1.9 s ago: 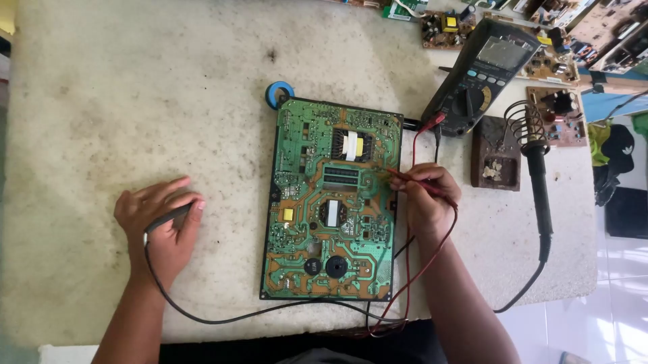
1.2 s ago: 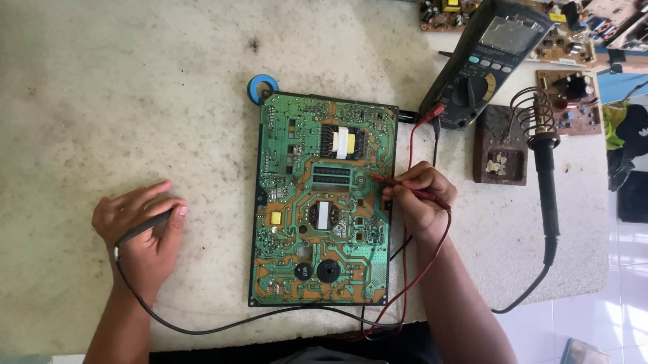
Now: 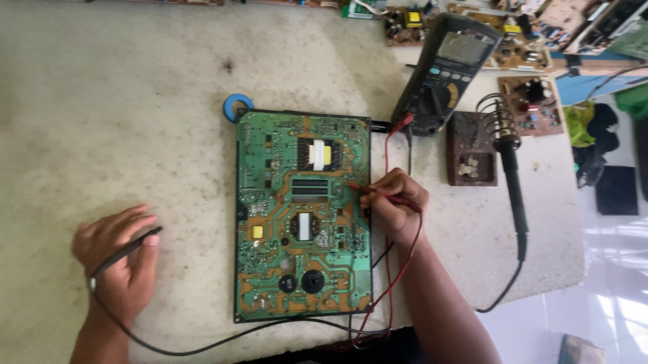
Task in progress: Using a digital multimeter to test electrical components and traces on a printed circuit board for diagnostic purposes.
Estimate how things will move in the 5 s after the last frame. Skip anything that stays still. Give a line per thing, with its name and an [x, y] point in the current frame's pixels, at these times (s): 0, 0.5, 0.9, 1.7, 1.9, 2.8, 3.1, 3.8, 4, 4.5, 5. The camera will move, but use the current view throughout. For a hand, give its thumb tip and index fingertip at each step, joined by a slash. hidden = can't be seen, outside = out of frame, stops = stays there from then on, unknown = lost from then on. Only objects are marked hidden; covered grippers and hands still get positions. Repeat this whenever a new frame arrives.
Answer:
black multimeter probe: [129, 249] [153, 248] [283, 200] [295, 191] stops
left hand: [152, 235]/[153, 222] [190, 228]/[181, 221] [304, 197]/[307, 191] [316, 188]/[319, 182] stops

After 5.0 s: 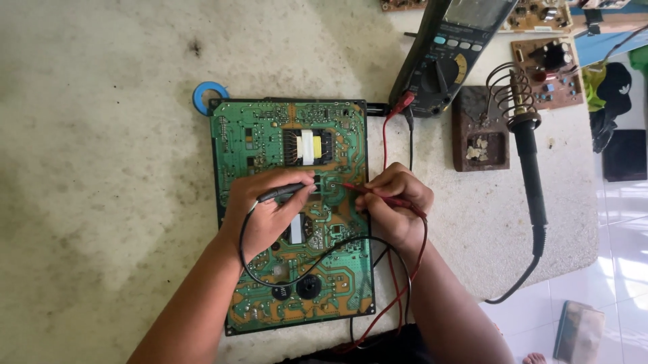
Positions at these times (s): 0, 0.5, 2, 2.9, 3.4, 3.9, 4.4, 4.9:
left hand: [307, 184]/[312, 176] [306, 183]/[312, 175] [307, 184]/[311, 177] [308, 184]/[312, 175] [306, 183]/[312, 177] [310, 197]/[315, 195] [311, 196]/[319, 193] [311, 195]/[320, 194]

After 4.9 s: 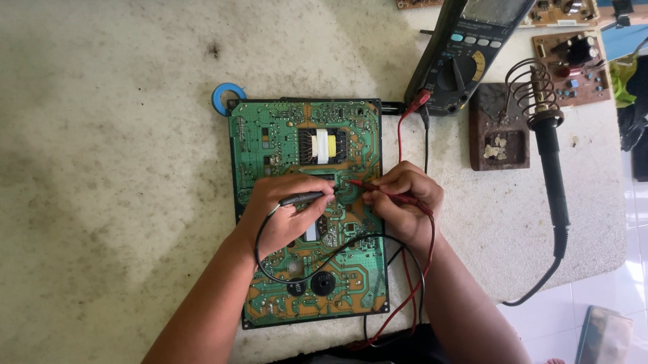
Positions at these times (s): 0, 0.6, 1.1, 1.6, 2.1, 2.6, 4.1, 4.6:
red multimeter probe: [383, 192] [383, 193] [383, 193] [384, 192] [388, 210] stops
right hand: [372, 193]/[383, 194] [372, 192]/[382, 193] [369, 193]/[380, 194] [373, 193]/[384, 195] [373, 212]/[387, 214] [373, 215]/[383, 217] stops

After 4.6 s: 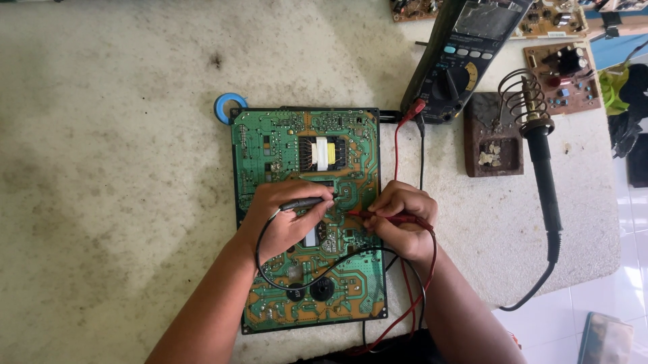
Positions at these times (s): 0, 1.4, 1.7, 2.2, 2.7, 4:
black multimeter probe: [306, 203] [287, 234] [294, 235] stops
left hand: [326, 199]/[334, 196] [312, 229]/[317, 228] [318, 231]/[322, 226] stops

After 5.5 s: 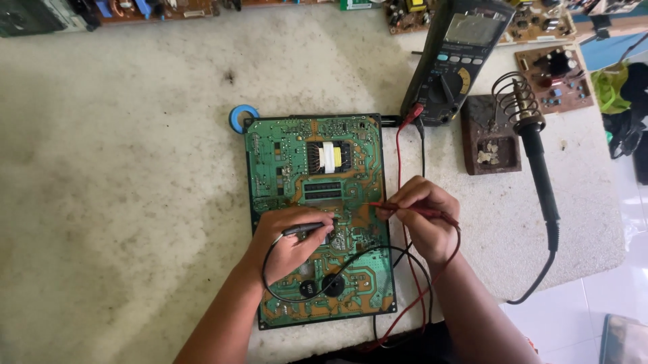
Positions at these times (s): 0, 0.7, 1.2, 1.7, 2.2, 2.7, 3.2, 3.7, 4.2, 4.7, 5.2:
black multimeter probe: [306, 227] [304, 227] [307, 226] [306, 227] [306, 227] [301, 227] [301, 226] [298, 235] [303, 244] [307, 244] [308, 244]
red multimeter probe: [406, 209] [400, 235] [387, 249] [382, 249] stops
left hand: [326, 225]/[333, 220] [319, 224]/[329, 225] [330, 230]/[332, 221] [326, 225]/[334, 221] [326, 226]/[332, 224] [324, 225]/[327, 225] [324, 224]/[328, 220] [322, 234]/[328, 230] [323, 243]/[329, 245] [325, 242]/[333, 244] [326, 243]/[335, 242]
right hand: [391, 210]/[398, 209] [392, 237]/[396, 235] [381, 248]/[396, 260] [369, 251]/[379, 254] stops

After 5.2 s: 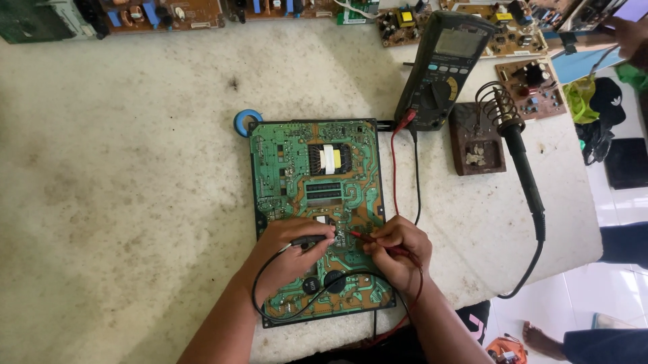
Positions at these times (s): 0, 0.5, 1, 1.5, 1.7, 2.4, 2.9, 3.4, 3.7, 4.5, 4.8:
red multimeter probe: [380, 244] [379, 244] [380, 245] [381, 244] [390, 239] [381, 257] stops
right hand: [370, 242]/[379, 248] [370, 241]/[379, 246] [370, 242]/[379, 248] [370, 242]/[380, 247] [382, 238]/[390, 240] [376, 255]/[389, 269] stops

